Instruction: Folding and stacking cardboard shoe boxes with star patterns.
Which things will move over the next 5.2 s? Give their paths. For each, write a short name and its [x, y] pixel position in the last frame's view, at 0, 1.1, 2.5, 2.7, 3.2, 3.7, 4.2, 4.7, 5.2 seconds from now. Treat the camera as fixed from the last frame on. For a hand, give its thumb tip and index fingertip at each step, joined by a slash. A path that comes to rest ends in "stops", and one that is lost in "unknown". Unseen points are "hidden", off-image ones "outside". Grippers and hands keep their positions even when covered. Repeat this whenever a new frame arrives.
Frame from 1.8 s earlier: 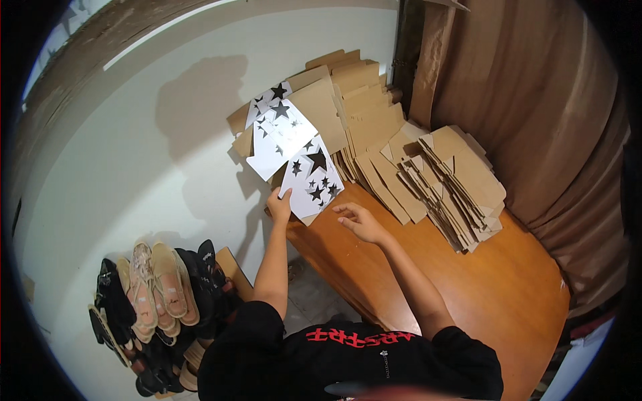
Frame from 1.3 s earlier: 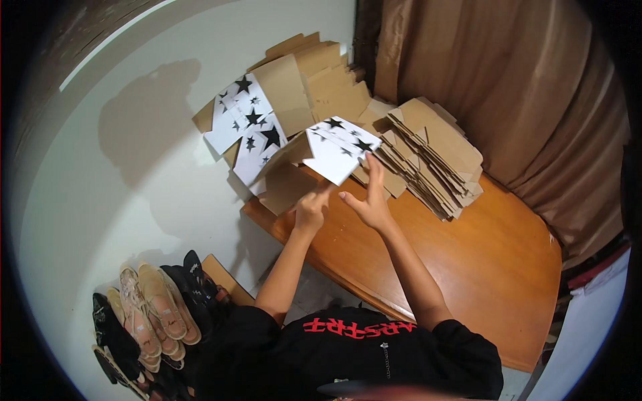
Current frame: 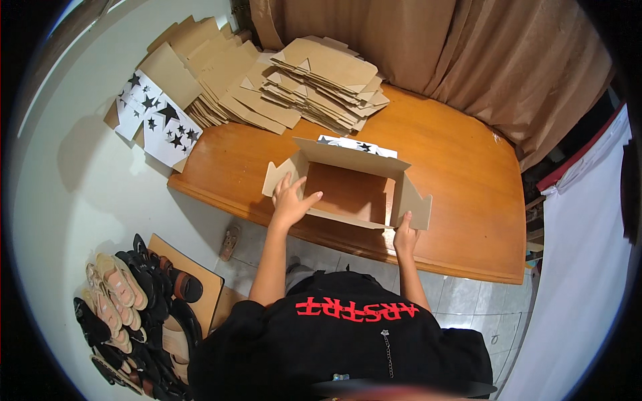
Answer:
left hand: [319, 196]/[304, 181] [311, 204]/[303, 181] [331, 219]/[330, 181] [334, 224]/[336, 184] [337, 223]/[337, 191] [338, 222]/[336, 186] [285, 174]/[270, 166] [320, 197]/[322, 187] [325, 205]/[323, 198]
right hand: [408, 212]/[403, 216] [412, 208]/[432, 202] [426, 198]/[433, 198] [428, 200]/[422, 198] [378, 199]/[400, 176] [374, 202]/[399, 174] [367, 197]/[403, 174] stops

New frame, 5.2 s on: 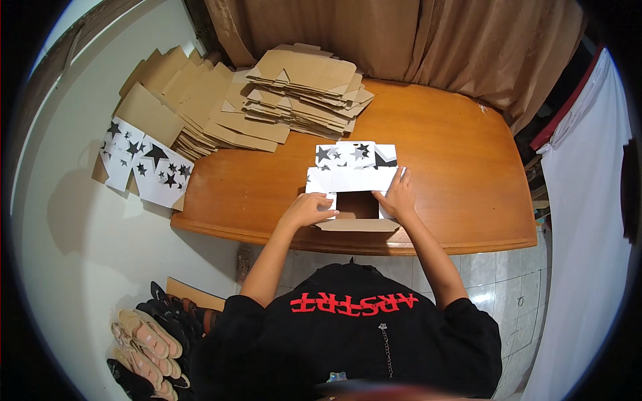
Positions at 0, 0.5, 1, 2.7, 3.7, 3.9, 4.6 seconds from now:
white cardboard shoe box with black stars: [353, 187] [356, 186] [355, 187] [361, 171] [340, 176] [343, 179] [352, 175]
left hand: [335, 215]/[331, 207] [330, 229]/[332, 217] [330, 189]/[315, 176] [330, 188]/[310, 166] [374, 236]/[387, 231] [362, 229]/[361, 212] [314, 213]/[310, 208]
right hand: [375, 193]/[403, 168] [384, 181]/[406, 168] [380, 188]/[401, 170] [397, 185]/[420, 176] [375, 191]/[386, 186] [379, 196]/[390, 187] [389, 182]/[402, 172]

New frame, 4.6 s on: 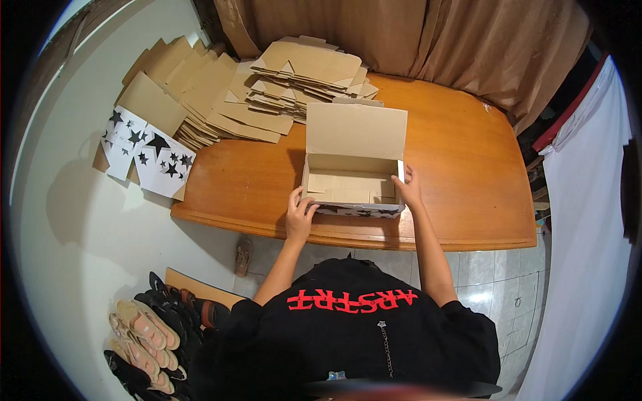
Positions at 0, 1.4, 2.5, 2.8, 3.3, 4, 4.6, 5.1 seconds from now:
white cardboard shoe box with black stars: [354, 168] [351, 181] stops
left hand: [315, 205]/[311, 200] [342, 224]/[346, 213] [330, 202]/[321, 191] [326, 200]/[321, 190] [323, 195]/[322, 193] [328, 196]/[325, 188] [344, 205]/[343, 197] [345, 206]/[343, 198]
right hand: [391, 177]/[404, 167] [376, 206]/[383, 191] [378, 206]/[381, 196] [377, 208]/[380, 196] [373, 208]/[377, 197] [353, 205]/[355, 203] stops

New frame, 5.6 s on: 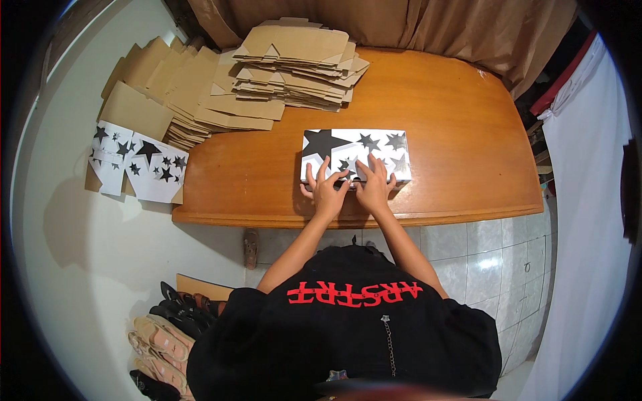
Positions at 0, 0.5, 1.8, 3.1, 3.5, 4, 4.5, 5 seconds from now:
white cardboard shoe box with black stars: [355, 158] [356, 158] [258, 170] hidden hidden hidden hidden hidden
left hand: [349, 184]/[347, 177] [351, 185]/[348, 177] [302, 223]/[261, 215] unknown
right hand: [357, 184]/[357, 166] [357, 179]/[358, 166] [331, 212]/[320, 159] unknown

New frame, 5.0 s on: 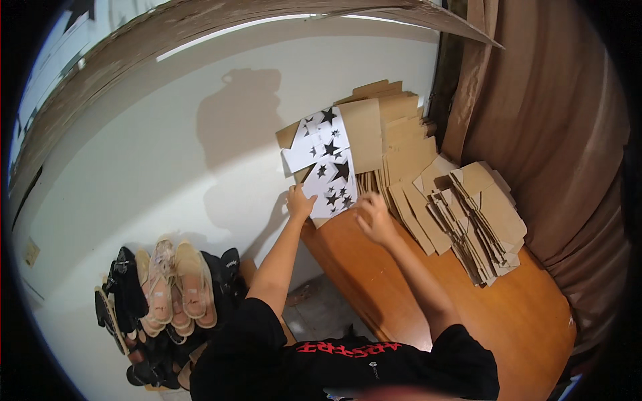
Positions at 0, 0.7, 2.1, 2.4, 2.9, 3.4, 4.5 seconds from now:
white cardboard shoe box with black stars: [329, 158] [356, 195] [465, 346] [462, 348] [452, 348] [447, 343] [462, 331]
left hand: [313, 194]/[305, 185] [357, 216]/[360, 210] [455, 332]/[460, 315] [457, 325]/[461, 313] [441, 325]/[446, 315] [413, 344]/[417, 308] [436, 303]/[449, 291]
right hand: [359, 216]/[358, 208] [403, 224]/[414, 203] [489, 377]/[507, 360] [484, 389]/[503, 370] [469, 384]/[476, 374] [477, 377]/[475, 374] [485, 359]/[509, 342]

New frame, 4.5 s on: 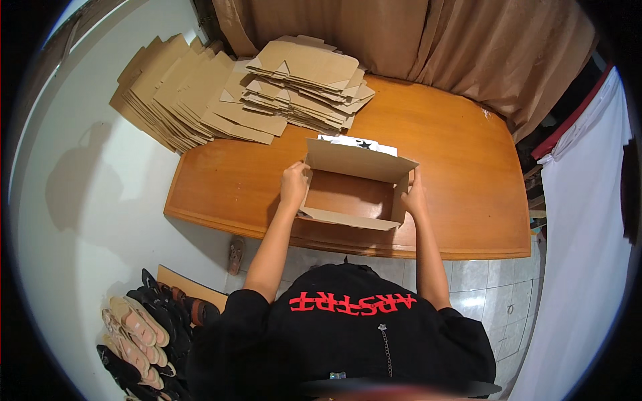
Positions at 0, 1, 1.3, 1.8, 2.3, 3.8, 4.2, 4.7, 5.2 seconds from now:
left hand: [302, 178]/[305, 160] [332, 226]/[327, 182] [344, 229]/[338, 187] [348, 225]/[336, 191] [335, 213]/[323, 185] [321, 223]/[321, 209] [325, 184]/[299, 171] [323, 193]/[301, 175] [318, 193]/[305, 196]
right hand: [406, 193]/[417, 164] [417, 199]/[429, 191] [438, 196]/[426, 196] [377, 192]/[393, 170] [372, 195]/[395, 167] [379, 180]/[402, 168] [375, 185]/[399, 170] [373, 196]/[399, 172] [382, 192]/[410, 172]

